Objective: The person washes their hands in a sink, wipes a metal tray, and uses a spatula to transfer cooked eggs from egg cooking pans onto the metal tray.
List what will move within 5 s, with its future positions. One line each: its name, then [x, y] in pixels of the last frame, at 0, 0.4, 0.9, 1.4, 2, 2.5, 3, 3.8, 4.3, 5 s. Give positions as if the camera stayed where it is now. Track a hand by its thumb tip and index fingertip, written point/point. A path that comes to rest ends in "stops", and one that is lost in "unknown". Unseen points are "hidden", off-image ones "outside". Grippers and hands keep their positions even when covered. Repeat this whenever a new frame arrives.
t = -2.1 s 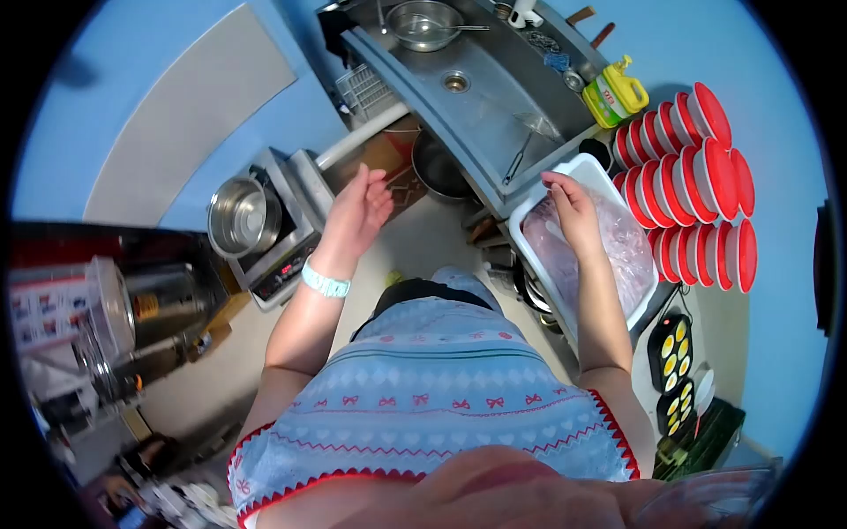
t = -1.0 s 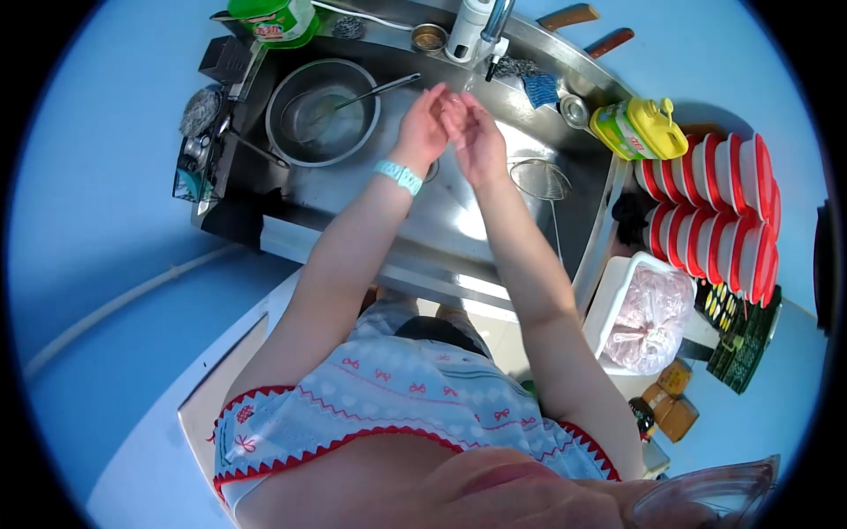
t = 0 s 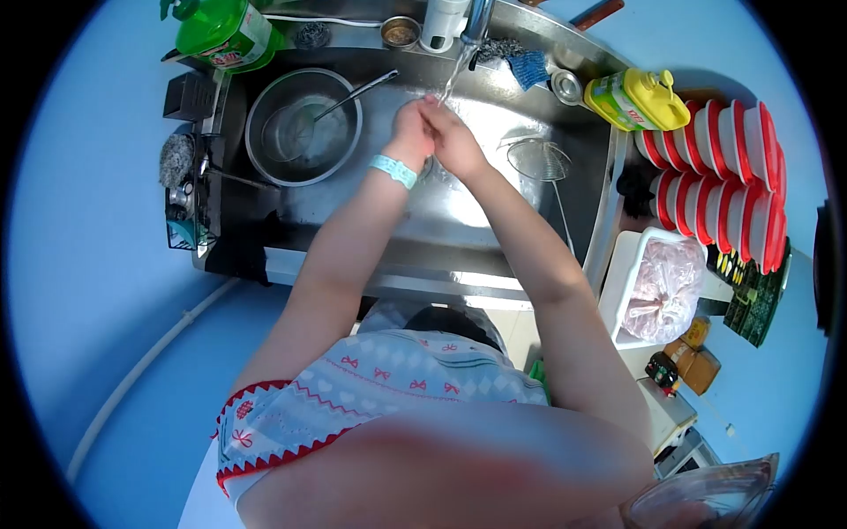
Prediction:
rectangular metal tray: hidden hidden hidden hidden hidden hidden hidden [785, 326] [788, 317] [779, 350]
left hand: [429, 103]/[436, 101] [398, 144]/[395, 142] [473, 200]/[478, 176] [436, 231]/[451, 211] [639, 472]/[641, 473] [622, 449]/[619, 452] [672, 414]/[668, 416] [729, 348]/[732, 338] [783, 305]/[780, 304] [768, 341]/[770, 337]
right hand: [433, 120]/[426, 113] [482, 53]/[476, 55] [469, 184]/[465, 198] [515, 265]/[528, 231] [653, 474]/[653, 470] [614, 465]/[618, 459] [646, 437]/[645, 429] [738, 362]/[739, 356] [740, 367]/[739, 361] [745, 355]/[744, 353]

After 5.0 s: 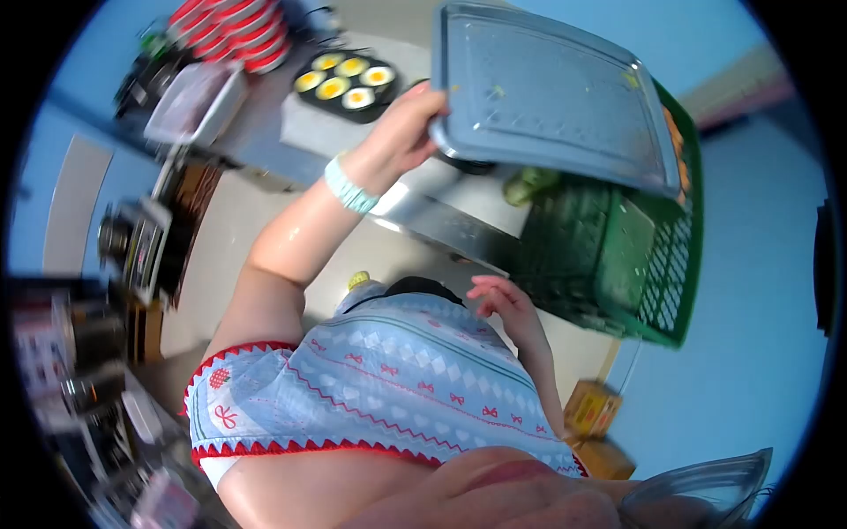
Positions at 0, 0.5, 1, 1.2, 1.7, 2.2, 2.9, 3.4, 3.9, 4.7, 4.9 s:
rectangular metal tray: [556, 99] [177, 274] [199, 362] [213, 353] [234, 367] [213, 370] [252, 414] [263, 437] [270, 433] [261, 427] [259, 431]
white paper tissue: hidden hidden hidden hidden hidden hidden hidden hidden [192, 374] [255, 437] [282, 437]
left hand: [447, 110]/[458, 97] [219, 323]/[206, 306] [252, 372]/[252, 376] [252, 364]/[253, 369] [273, 384]/[274, 383] [265, 392]/[267, 391] [299, 415]/[296, 418] [324, 432]/[320, 430] [327, 428]/[324, 427] [318, 407]/[307, 413] [317, 406]/[304, 415]
right hand: [488, 296]/[475, 284] [303, 165]/[289, 178] [234, 259]/[240, 264] [229, 248]/[235, 257] [239, 238]/[243, 247] [244, 244]/[248, 253] [184, 343]/[191, 349] [175, 414]/[175, 417] [173, 367]/[181, 379] [276, 432]/[271, 440] [288, 423]/[289, 440]

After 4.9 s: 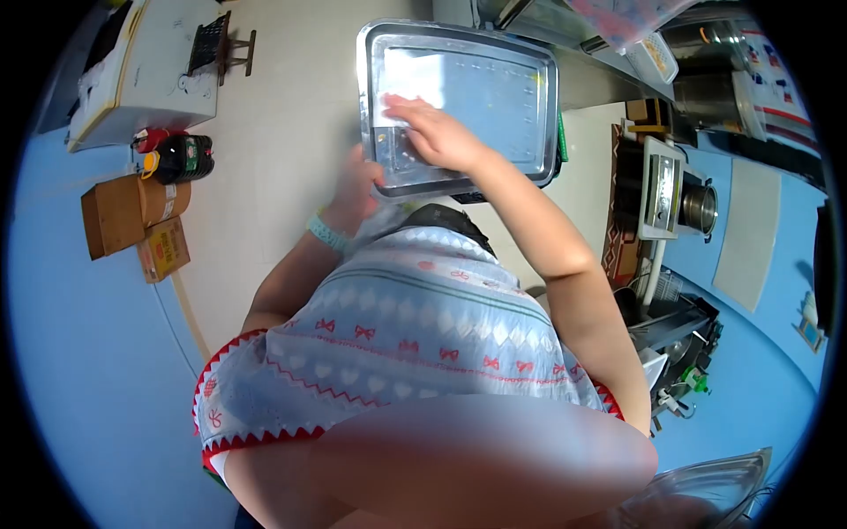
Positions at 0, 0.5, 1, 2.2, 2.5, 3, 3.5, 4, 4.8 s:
rectangular metal tray: [458, 108] [447, 102] [445, 97] [418, 85] [416, 89] [396, 94] [347, 116] [276, 118] [355, 133]
white paper tissue: [413, 82] [388, 121] [460, 128] [520, 150] [529, 129] hidden hidden hidden [533, 199]
left hand: [384, 179]/[397, 145] [382, 173]/[395, 137] [380, 171]/[390, 132] [349, 167]/[348, 132] [344, 161]/[344, 128] [326, 165]/[322, 134] [293, 190]/[295, 172] [243, 198]/[241, 190] [287, 195]/[291, 179]
right hand: [415, 112]/[400, 84] [407, 161]/[385, 137] [456, 162]/[446, 141] [536, 144]/[537, 137] [532, 142]/[546, 135] [565, 99]/[560, 91] [495, 222]/[491, 221] [441, 212]/[442, 205] [515, 201]/[518, 194]

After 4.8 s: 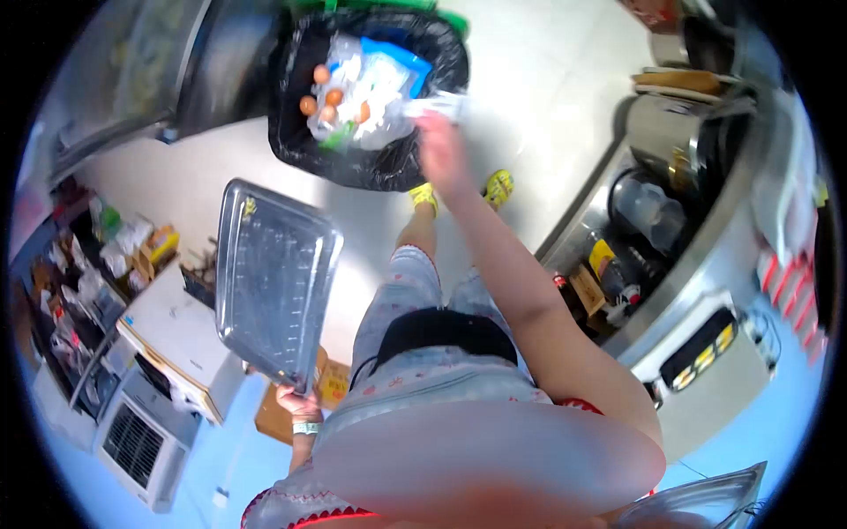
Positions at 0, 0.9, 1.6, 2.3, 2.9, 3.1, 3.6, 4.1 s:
rectangular metal tray: [274, 284] outside [757, 452] [688, 426] [702, 371] [705, 339] [711, 335] [721, 334]
pink silicone spatula: hidden outside outside [585, 489] outside [606, 501] [640, 483] [639, 486]
left hand: [288, 387]/[281, 372] [287, 422]/[298, 411] outside/[659, 514] outside/[478, 523] [671, 444]/[674, 342] [749, 262]/[695, 231] [761, 173]/[697, 207] [771, 168]/[712, 203]
right hand: [426, 141]/[419, 131] outside outside [570, 491]/[568, 488] outside [567, 514]/[576, 501] [609, 495]/[618, 488] [612, 499]/[620, 490]

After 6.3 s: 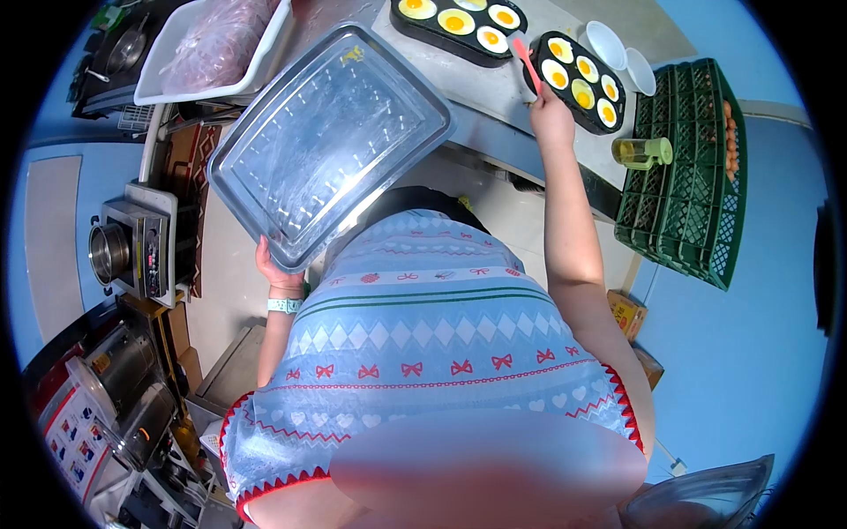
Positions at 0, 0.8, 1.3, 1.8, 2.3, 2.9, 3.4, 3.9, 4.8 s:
rectangular metal tray: hidden hidden [327, 144] [327, 146] [334, 138] [389, 137] [416, 162] [428, 191] [437, 198]
pink silicone spatula: [531, 69] [531, 68] [530, 70] [531, 69] [564, 128] [588, 201] [601, 211] [602, 217] [613, 220]
right hand: [541, 98]/[542, 86] [540, 99]/[543, 86] [539, 102]/[542, 87] [539, 99]/[541, 85] [560, 173]/[561, 159] [578, 241]/[570, 233] [598, 251]/[590, 245] [601, 254]/[595, 248] [611, 254]/[607, 247]

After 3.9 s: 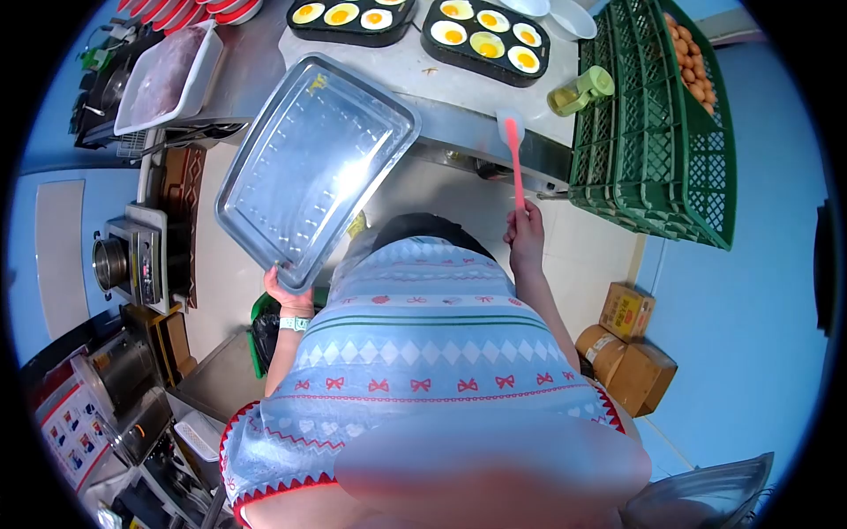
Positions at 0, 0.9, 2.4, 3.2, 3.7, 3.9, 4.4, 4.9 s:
rectangular metal tray: [315, 169] [316, 173] [299, 180] [282, 182] [247, 154] [241, 143] [232, 137] [225, 139]
pink silicone spatula: [516, 164] [530, 164] [500, 165] [449, 95] [386, 24] [376, 23] [373, 36] [367, 42]
left hand: [270, 266]/[280, 251] [271, 272]/[281, 255] [271, 280]/[278, 262] [257, 279]/[264, 256] [208, 243]/[222, 229] [199, 226]/[213, 212] [185, 213]/[203, 194] [182, 214]/[197, 197]
right hand: [523, 208]/[517, 204] [535, 206]/[532, 199] [515, 205]/[510, 201] [476, 133]/[474, 119] [404, 40]/[409, 32] [393, 37]/[399, 30] [396, 47]/[394, 50] [394, 53]/[385, 60]

